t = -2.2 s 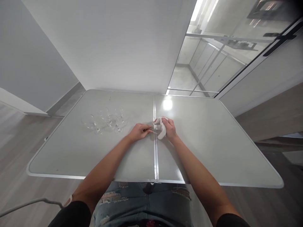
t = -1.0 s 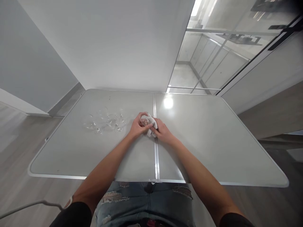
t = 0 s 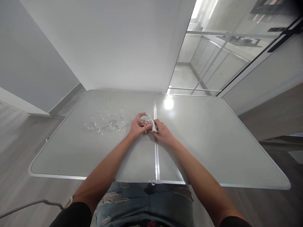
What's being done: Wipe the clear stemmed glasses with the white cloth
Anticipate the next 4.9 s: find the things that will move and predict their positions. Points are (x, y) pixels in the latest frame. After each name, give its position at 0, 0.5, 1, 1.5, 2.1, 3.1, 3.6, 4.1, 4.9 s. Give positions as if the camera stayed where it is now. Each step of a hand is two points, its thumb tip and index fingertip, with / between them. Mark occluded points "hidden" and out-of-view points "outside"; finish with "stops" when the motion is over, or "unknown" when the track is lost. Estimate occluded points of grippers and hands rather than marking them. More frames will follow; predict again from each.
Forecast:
white cloth: (154, 127) (153, 130) (154, 132) (153, 130) (154, 131) (152, 130) (154, 131) (155, 134) (157, 132)

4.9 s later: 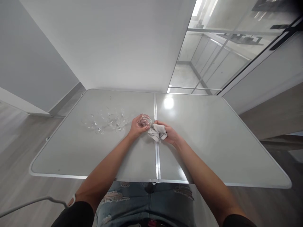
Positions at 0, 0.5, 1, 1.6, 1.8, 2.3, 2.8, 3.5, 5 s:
white cloth: (158, 132) (158, 126) (159, 123) (158, 123) (156, 126) (156, 120) (160, 119) (160, 119) (158, 122)
clear stemmed glass: (145, 122) (144, 121) (143, 117) (145, 121) (146, 120) (143, 119) (142, 115) stops
left hand: (150, 127)/(148, 120) (149, 125)/(147, 119) (145, 119)/(141, 113) (153, 126)/(149, 120) (153, 124)/(149, 119) (148, 120)/(146, 116) (147, 118)/(141, 112) stops
right hand: (156, 127)/(156, 128) (155, 125)/(155, 127) (163, 118)/(161, 117) (157, 122)/(156, 125) (155, 127)/(152, 125) (162, 120)/(159, 122) (163, 119)/(161, 117) (163, 120)/(162, 120) (160, 120)/(158, 119)

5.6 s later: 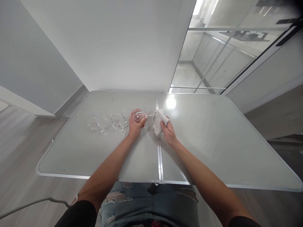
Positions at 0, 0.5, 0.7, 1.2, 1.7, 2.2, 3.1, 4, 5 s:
white cloth: (160, 122) (158, 124) (161, 122) (159, 124) (164, 133) (166, 125) (172, 127) (172, 126) (179, 133)
clear stemmed glass: (143, 116) (142, 116) (143, 117) (142, 116) (151, 122) (162, 117) (173, 114) stops
clear stemmed glass: (116, 124) (116, 124) (116, 124) (116, 124) (116, 124) (116, 124) (116, 124) (115, 125) (149, 116)
left hand: (147, 118)/(140, 112) (145, 117)/(139, 112) (148, 119)/(141, 113) (146, 117)/(139, 111) (155, 126)/(148, 117) (154, 126)/(149, 115) (140, 127)/(139, 129) (124, 129)/(116, 127) (147, 117)/(150, 115)
right hand: (162, 121)/(160, 121) (161, 121)/(159, 120) (164, 120)/(162, 120) (163, 121)/(160, 120) (160, 129)/(157, 121) (163, 122)/(161, 121) (168, 119)/(169, 118) (168, 119)/(169, 118) (174, 125)/(178, 125)

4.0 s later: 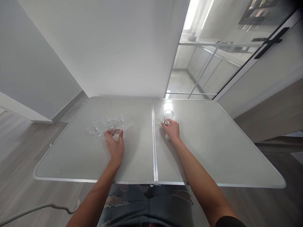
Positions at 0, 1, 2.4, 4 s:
white cloth: (168, 129) (173, 136) (161, 133) (170, 141)
clear stemmed glass: (113, 128) (145, 120) stops
left hand: (122, 132)/(115, 131) (144, 121)/(146, 119) stops
right hand: (163, 123)/(164, 121) (168, 128)/(173, 128) (163, 126)/(164, 124) (169, 129)/(173, 132)

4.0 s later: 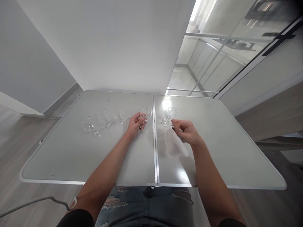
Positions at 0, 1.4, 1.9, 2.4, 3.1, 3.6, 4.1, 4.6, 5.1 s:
white cloth: (174, 143) (229, 110) (197, 118) (175, 116) (164, 124) (165, 126) (160, 125) (164, 127) (161, 126)
clear stemmed glass: (145, 117) (147, 119) (148, 118) (154, 122) stops
left hand: (143, 118)/(146, 116) (146, 121)/(149, 117) (147, 121)/(149, 117) (154, 131)/(152, 121) (153, 130)/(152, 120) (155, 133)/(153, 121) (152, 132)/(151, 121) (152, 131)/(151, 121) (152, 130)/(150, 119)
right hand: (173, 129)/(177, 133) (227, 121)/(237, 108) (212, 112)/(216, 114) (165, 123)/(173, 122) (166, 125)/(163, 123) (163, 130)/(165, 122) (158, 131)/(162, 124) (162, 127)/(162, 120) (163, 125)/(157, 121)

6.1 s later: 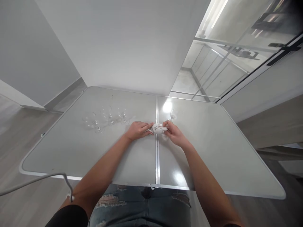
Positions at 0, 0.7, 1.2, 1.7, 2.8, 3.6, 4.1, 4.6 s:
right hand: (163, 130)/(162, 127) (167, 136)/(168, 137) (163, 124)/(162, 125) (166, 134)/(165, 135) (167, 124)/(170, 125) (164, 131)/(169, 131) (163, 130)/(167, 132) (164, 128)/(169, 131)

